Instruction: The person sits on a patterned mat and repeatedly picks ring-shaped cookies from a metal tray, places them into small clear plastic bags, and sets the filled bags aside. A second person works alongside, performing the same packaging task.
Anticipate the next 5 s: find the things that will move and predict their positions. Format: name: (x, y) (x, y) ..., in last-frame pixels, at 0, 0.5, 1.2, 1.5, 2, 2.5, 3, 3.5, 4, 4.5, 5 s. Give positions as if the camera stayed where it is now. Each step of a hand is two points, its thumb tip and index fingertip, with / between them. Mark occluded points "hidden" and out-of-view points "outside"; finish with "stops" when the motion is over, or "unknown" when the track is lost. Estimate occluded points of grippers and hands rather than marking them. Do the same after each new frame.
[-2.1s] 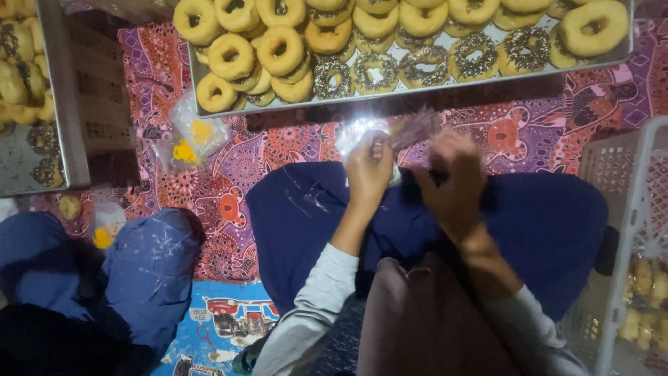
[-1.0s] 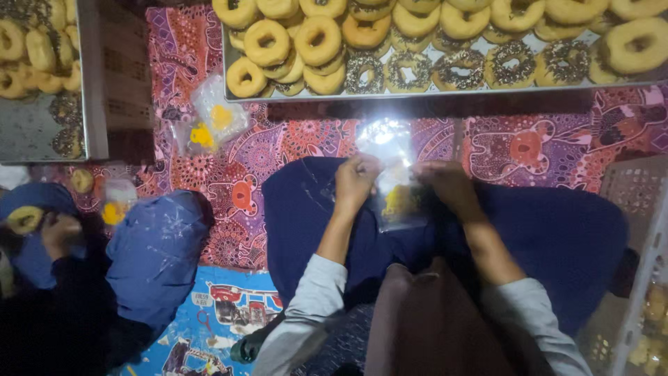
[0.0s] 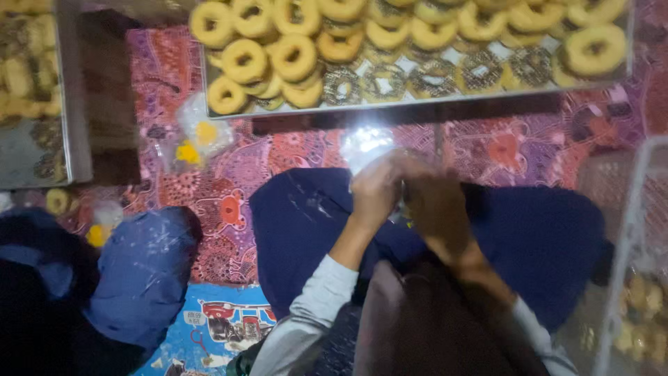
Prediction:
clear plastic bag with yellow logo: (388, 172) (429, 116) (361, 124) (364, 148) (352, 163) (307, 216) (298, 238) (301, 219) (299, 215) (303, 231) (298, 210)
ring cookie with chocolate sprinkles: (595, 49) (583, 53) (391, 146) (378, 157) (353, 160) (303, 219) (296, 245) (298, 233) (301, 225) (303, 237) (297, 211)
left hand: (396, 166)/(403, 161) (412, 91)/(413, 92) (387, 180)/(360, 113) (362, 126)/(387, 119) (375, 181)/(309, 163) (294, 219)/(300, 211) (288, 218)/(295, 212) (280, 219)/(288, 213) (283, 230)/(282, 217) (285, 225)/(286, 223) (271, 215)/(275, 216)
right hand: (409, 179)/(406, 173) (546, 78)/(596, 45) (399, 167)/(412, 128) (384, 175)/(381, 139) (377, 172)/(369, 143) (329, 212)/(328, 207) (293, 229)/(278, 212) (331, 195)/(329, 189) (319, 244)/(316, 211) (309, 212)/(308, 212) (309, 188)/(315, 197)

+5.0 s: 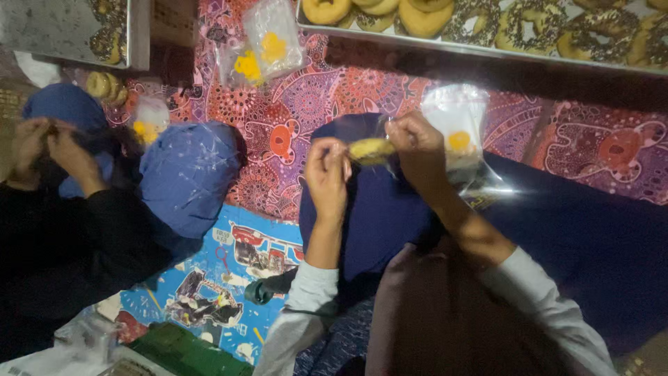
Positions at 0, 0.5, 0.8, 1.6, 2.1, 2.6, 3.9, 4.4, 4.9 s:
clear plastic bag with yellow logo: (483, 194) (483, 194) (469, 174) (455, 140) (352, 41) (381, 60) hidden (344, 157) (370, 162)
clear plastic bag with yellow logo: (372, 149) (467, 130) (480, 130) (521, 129) stops
ring cookie with chocolate sprinkles: (372, 150) (467, 130) (480, 130) (521, 129) stops
ring cookie with chocolate sprinkles: outside outside outside outside outside (390, 67) hidden (347, 166) (373, 169)
left hand: (338, 147)/(341, 150) (440, 146)/(436, 148) (441, 162)/(431, 155) (454, 118)/(457, 114) (336, 41)/(334, 36) (323, 55)/(345, 29) (358, 159)/(360, 149) (337, 164)/(324, 147) (350, 160)/(360, 155)
right hand: (391, 126)/(393, 138) (484, 120)/(487, 110) (512, 119)/(528, 102) (462, 121)/(463, 95) outside (392, 101)/(416, 58) (364, 162)/(353, 150) (376, 166)/(371, 151) (392, 149)/(379, 142)

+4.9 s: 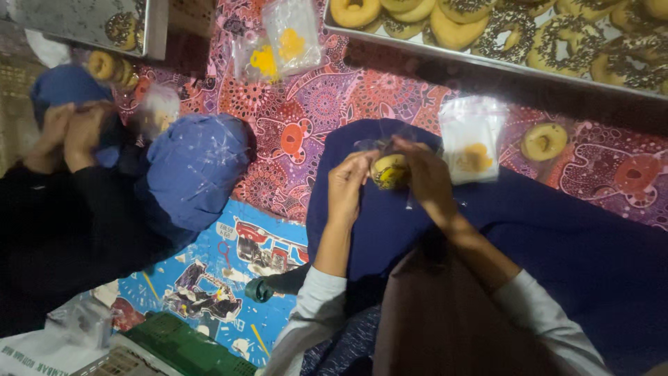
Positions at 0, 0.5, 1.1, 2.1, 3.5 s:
clear plastic bag with yellow logo: (387, 165) (378, 144) (365, 174) (379, 181) (567, 134)
ring cookie with chocolate sprinkles: (389, 171) (378, 144) (365, 183) (379, 185) (567, 134)
clear plastic bag with yellow logo: (471, 139) (471, 139) (471, 139) (471, 139) (494, 102)
left hand: (366, 161)/(376, 157) (362, 158)/(359, 162) (345, 172)/(347, 171) (355, 165)/(360, 169) (460, 97)/(460, 83)
right hand: (410, 153)/(396, 144) (396, 147)/(408, 138) (391, 153)/(387, 163) (400, 152)/(393, 156) (490, 128)/(496, 112)

